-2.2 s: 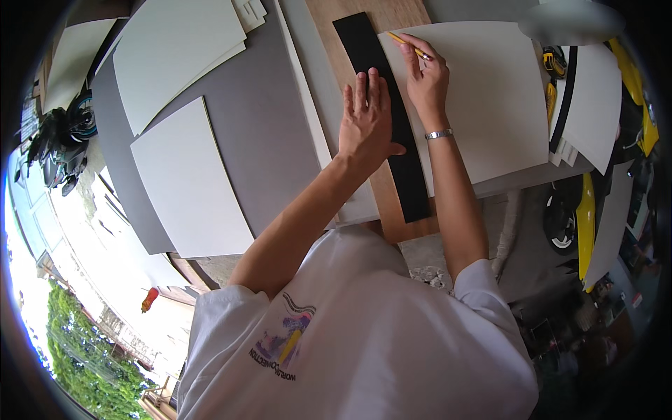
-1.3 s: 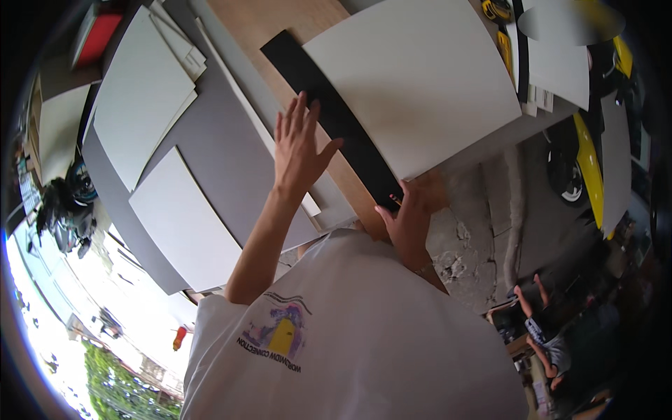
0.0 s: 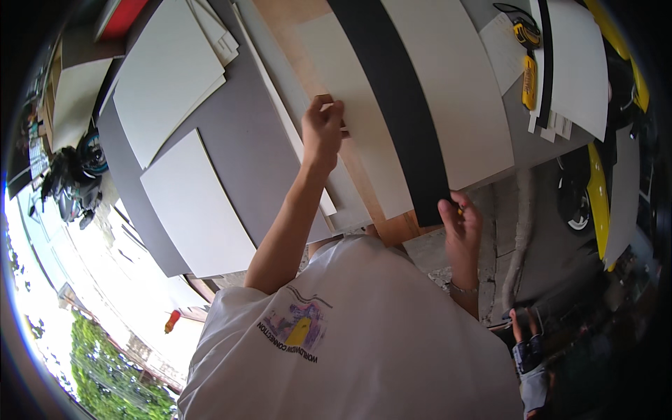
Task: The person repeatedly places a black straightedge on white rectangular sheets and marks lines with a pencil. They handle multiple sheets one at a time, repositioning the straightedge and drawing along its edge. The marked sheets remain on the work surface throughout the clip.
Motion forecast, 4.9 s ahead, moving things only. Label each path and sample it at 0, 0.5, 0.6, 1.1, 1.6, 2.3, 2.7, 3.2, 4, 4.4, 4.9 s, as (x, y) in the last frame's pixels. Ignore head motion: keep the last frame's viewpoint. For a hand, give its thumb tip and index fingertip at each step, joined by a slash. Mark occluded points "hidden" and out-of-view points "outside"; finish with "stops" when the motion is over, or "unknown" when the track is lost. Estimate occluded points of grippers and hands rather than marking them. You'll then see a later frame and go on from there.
black straightedge strip: (399, 89) (373, 105) (372, 105) (374, 106) (377, 104) (378, 104) (375, 106) (378, 106) (382, 107) (377, 105) (379, 111)
yellow pencil: (458, 208) (427, 199) (426, 199) (424, 200) (423, 200) (415, 206) stops
left hand: (340, 99)/(341, 100) (358, 101)/(333, 48) (359, 104)/(335, 46) (360, 107)/(336, 48) unknown
right hand: (440, 200)/(440, 194) (410, 187)/(419, 168) (410, 188)/(418, 168) (410, 190)/(418, 170) (402, 199)/(421, 173) (396, 210)/(419, 181) (399, 215)/(421, 185) stops

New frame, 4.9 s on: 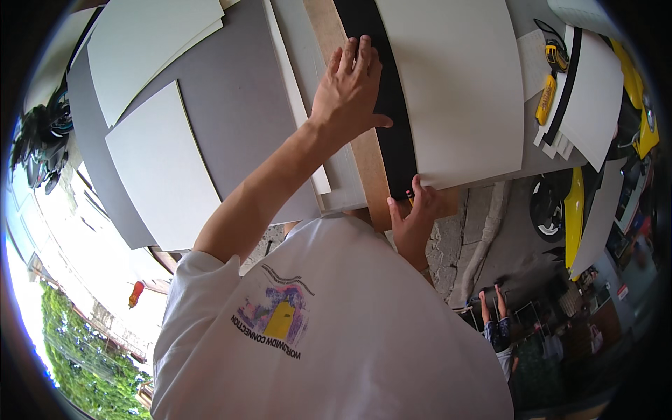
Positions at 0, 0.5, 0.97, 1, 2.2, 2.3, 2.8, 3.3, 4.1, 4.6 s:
black straightedge strip: (387, 87) (381, 88) (378, 84) (378, 84) (378, 84) (378, 84) (380, 101) (579, 199) (434, 75) (388, 96)
yellow pencil: (411, 198) (408, 198) (433, 26) (426, 16) hidden hidden hidden hidden hidden hidden
white rectangular sheet: (445, 82) (445, 82) (445, 82) (445, 82) (445, 82) (445, 82) (445, 82) (432, 81) (459, 96) (464, 93)
left hand: (386, 117)/(373, 50) (386, 121)/(373, 53) (383, 123)/(369, 54) (383, 124)/(370, 54) (378, 122)/(367, 50) (377, 120)/(366, 50) (360, 124)/(345, 81) (437, 21)/outside (372, 89)/(371, 92) (381, 113)/(379, 51)
right hand: (390, 200)/(417, 174) (391, 198)/(416, 174) (435, 27)/(425, 23) (424, 15)/(417, 9) (431, 227)/(435, 219) (434, 224)/(438, 219) (412, 198)/(425, 196) (511, 282)/(511, 281) (457, 207)/(454, 205) (416, 192)/(423, 189)

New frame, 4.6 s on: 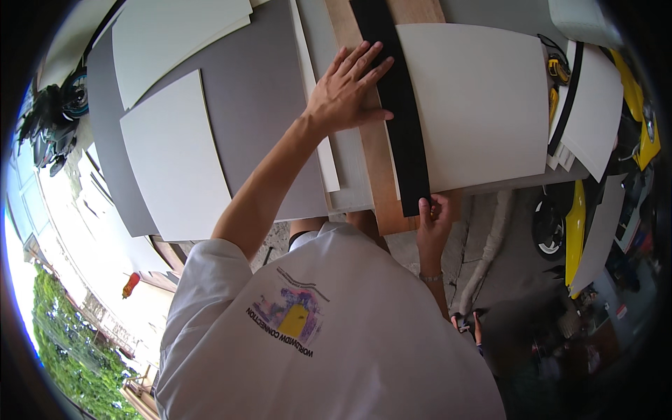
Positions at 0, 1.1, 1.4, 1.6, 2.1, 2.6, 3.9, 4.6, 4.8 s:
yellow pencil: hidden (421, 205) (422, 204) (422, 203) (423, 201) (422, 201) (433, 56) (423, 179) (418, 205)
right hand: (422, 198)/(429, 197) (397, 201)/(428, 182) (398, 199)/(428, 183) (397, 199)/(427, 183) (398, 198)/(426, 184) (398, 197)/(425, 184) (431, 56)/(430, 47) (427, 222)/(432, 214) (408, 202)/(423, 194)

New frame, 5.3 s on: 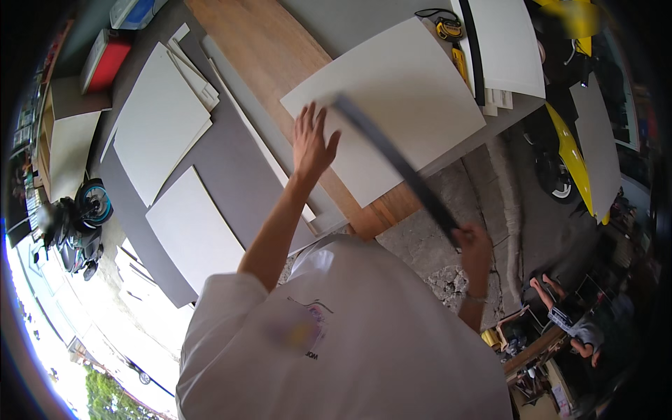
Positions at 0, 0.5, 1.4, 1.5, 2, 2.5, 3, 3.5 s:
black straightedge strip: (399, 165) (514, 157) (293, 50) (305, 54) (224, 93) (213, 104) (204, 107) (189, 119)
yellow pencil: hidden hidden (407, 175) (409, 187) (328, 168) (316, 175) (307, 170) (283, 169)
white rectangular sheet: (388, 108) (385, 115) (152, 141) (157, 136) stops
white rectangular sheet: (193, 231) (193, 231) (193, 231) (193, 231) (204, 238) (205, 238) (207, 239) (215, 233)
left hand: (337, 131)/(322, 106) (364, 54)/(351, 49) (178, 170)/(183, 170) (184, 182)/(188, 185) (205, 242)/(185, 258) (211, 243)/(188, 256) (212, 252)/(200, 262) (239, 281)/(235, 293)
right hand: (453, 230)/(462, 230) (503, 244)/(508, 251) (381, 167)/(404, 172) (377, 173)/(399, 178) (302, 169)/(325, 166) (290, 176)/(311, 171) (284, 173)/(305, 168) (262, 178)/(286, 167)

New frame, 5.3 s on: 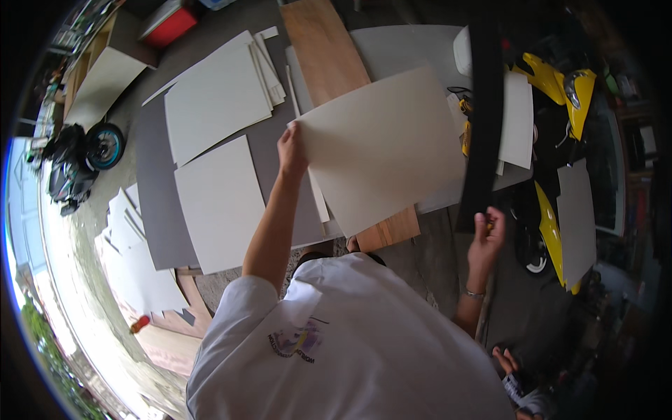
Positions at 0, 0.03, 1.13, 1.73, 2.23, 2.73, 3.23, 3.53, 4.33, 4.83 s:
black straightedge strip: (485, 124) (472, 118) (351, 157) (351, 159) (354, 159) (355, 160) (350, 157) stops
yellow pencil: (489, 224) (487, 224) hidden hidden (381, 220) stops
white rectangular sheet: (380, 147) (384, 150) (403, 152) stops
left hand: (288, 124)/(299, 126) (301, 119)/(312, 122) (354, 166)/(346, 126) (353, 167)/(344, 127) unknown
right hand: (481, 212)/(487, 207) (471, 213)/(477, 208) (381, 218)/(385, 201) (382, 219)/(385, 201) (366, 223)/(382, 202) (366, 224)/(382, 204) (366, 223)/(381, 204) (366, 223)/(381, 205) (364, 224)/(381, 206) (376, 219)/(383, 211)

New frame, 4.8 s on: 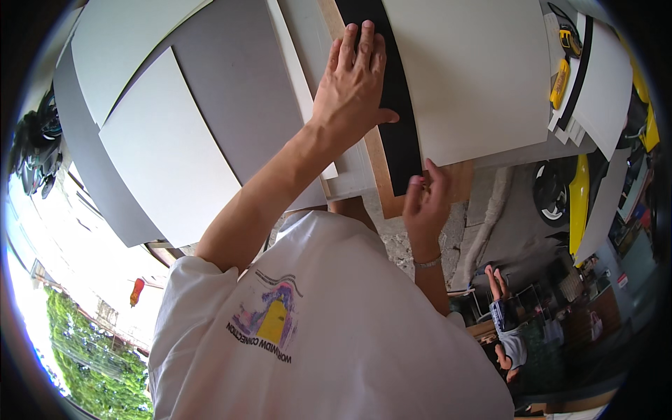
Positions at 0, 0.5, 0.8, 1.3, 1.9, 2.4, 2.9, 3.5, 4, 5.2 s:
black straightedge strip: (390, 78) (390, 78) (390, 78) (390, 78) (538, 149) (591, 186) (480, 74) (384, 44) stops
yellow pencil: (426, 181) (414, 0) (397, 2) hidden hidden hidden hidden hidden hidden (417, 164)
white rectangular sheet: (464, 69) (464, 69) (464, 69) (464, 69) (444, 71) (436, 73) (435, 56) (449, 45) stops
left hand: (395, 114)/(379, 36) (390, 117)/(376, 37) (390, 117)/(376, 37) (386, 115)/(370, 36) (404, 70)/(402, 21) outside (351, 54)/(354, 51) (375, 53)/outside unknown
right hand: (413, 177)/(424, 161) outside (392, 4)/outside (432, 210)/(441, 201) (497, 209)/(497, 213) (500, 241)/(498, 243) (463, 178)/(477, 159) (417, 146)/(427, 118) (416, 149)/(426, 122) (390, 164)/(423, 136)

